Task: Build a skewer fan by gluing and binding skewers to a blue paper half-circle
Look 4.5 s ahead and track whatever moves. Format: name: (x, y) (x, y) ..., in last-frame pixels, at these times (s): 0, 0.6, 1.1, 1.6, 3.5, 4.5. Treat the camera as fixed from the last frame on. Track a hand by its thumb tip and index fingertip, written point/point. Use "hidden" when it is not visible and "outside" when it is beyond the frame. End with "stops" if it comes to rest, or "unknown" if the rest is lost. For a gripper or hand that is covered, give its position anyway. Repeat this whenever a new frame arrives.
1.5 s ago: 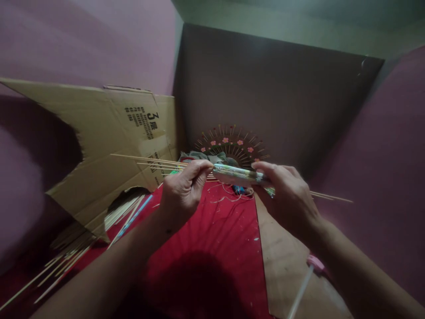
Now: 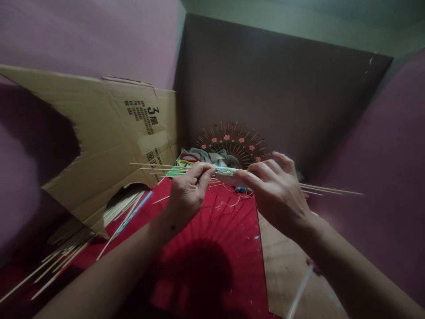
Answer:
skewer fan with blue paper half-circle: (232, 175) (232, 175) (242, 172) (251, 172) (262, 168) (270, 169)
left hand: (213, 172)/(216, 173) (211, 175)/(217, 173) (213, 170)/(217, 170) (214, 169)/(217, 167) (227, 172)/(226, 168) (233, 179)/(233, 174)
right hand: (251, 178)/(235, 176) (250, 183)/(226, 178) (260, 175)/(248, 167) (279, 175)/(282, 158) (302, 171)/(296, 170) (293, 177)/(299, 171)

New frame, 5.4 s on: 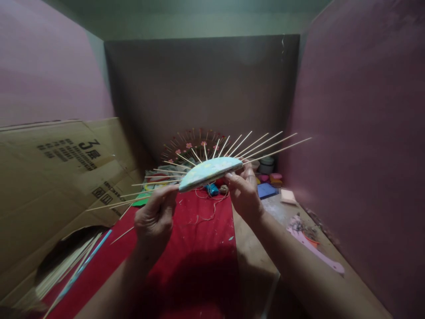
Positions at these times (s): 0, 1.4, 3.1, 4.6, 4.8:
skewer fan with blue paper half-circle: (211, 171) (214, 171) (220, 175) (222, 173) (223, 173)
left hand: (176, 196)/(178, 190) (183, 199)/(186, 191) (197, 203)/(198, 195) (201, 200)/(202, 195) (202, 200)/(203, 195)
right hand: (229, 173)/(236, 161) (217, 182)/(233, 165) (224, 184)/(232, 167) (218, 186)/(233, 161) (214, 188)/(232, 160)

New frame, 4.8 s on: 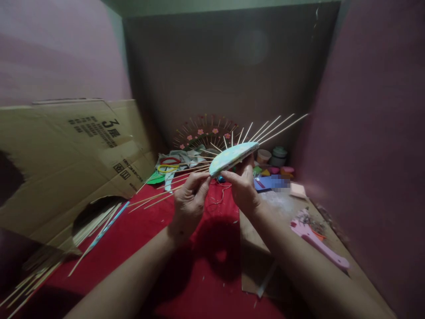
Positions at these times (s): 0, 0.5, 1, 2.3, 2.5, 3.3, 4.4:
skewer fan with blue paper half-circle: (233, 157) (238, 155) (241, 150) (224, 169) (218, 171) (229, 178) (185, 142)
left hand: (211, 181)/(213, 176) (215, 184)/(217, 177) (213, 181)/(215, 173) (179, 198)/(187, 195) (176, 184)/(180, 190) (209, 190)/(203, 196) (170, 151)/(176, 159)

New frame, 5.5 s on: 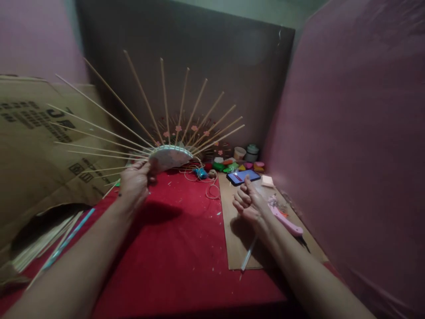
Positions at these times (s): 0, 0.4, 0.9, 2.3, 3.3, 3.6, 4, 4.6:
skewer fan with blue paper half-circle: (170, 158) (183, 165) (205, 182) (171, 166) (161, 169) (171, 160) (175, 167) (176, 168)
pink hot glue gun: (284, 220) (284, 220) (284, 220) (284, 220) hidden hidden (236, 190) (233, 187)
left hand: (159, 160)/(154, 162) (171, 165)/(165, 168) (192, 178)/(187, 179) (173, 172)/(172, 168) (160, 175)/(158, 171) (169, 167)/(167, 163) (174, 171)/(171, 167) (175, 174)/(172, 170)
right hand: (247, 172)/(247, 190) (243, 175)/(246, 192) (219, 190)/(215, 185) (254, 191)/(249, 177) unknown

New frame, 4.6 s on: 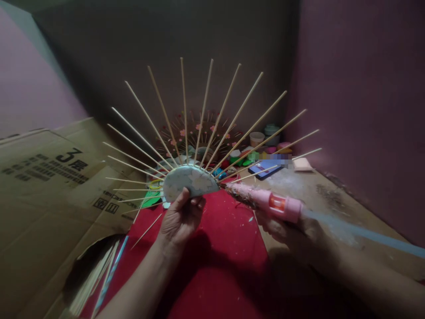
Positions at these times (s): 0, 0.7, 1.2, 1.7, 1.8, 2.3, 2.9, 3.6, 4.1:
skewer fan with blue paper half-circle: (189, 181) (190, 181) (191, 182) (194, 185) (194, 185) (194, 186) (197, 188) (198, 191) (199, 192)
pink hot glue gun: (266, 201) (276, 201) (277, 203) (278, 201) stops
left hand: (190, 188)/(185, 185) (190, 187)/(186, 185) (192, 189)/(186, 186) (196, 192)/(190, 188) (197, 192)/(190, 188) (196, 193)/(190, 186) (200, 196)/(193, 190) (203, 200)/(195, 193) (205, 202)/(198, 195)

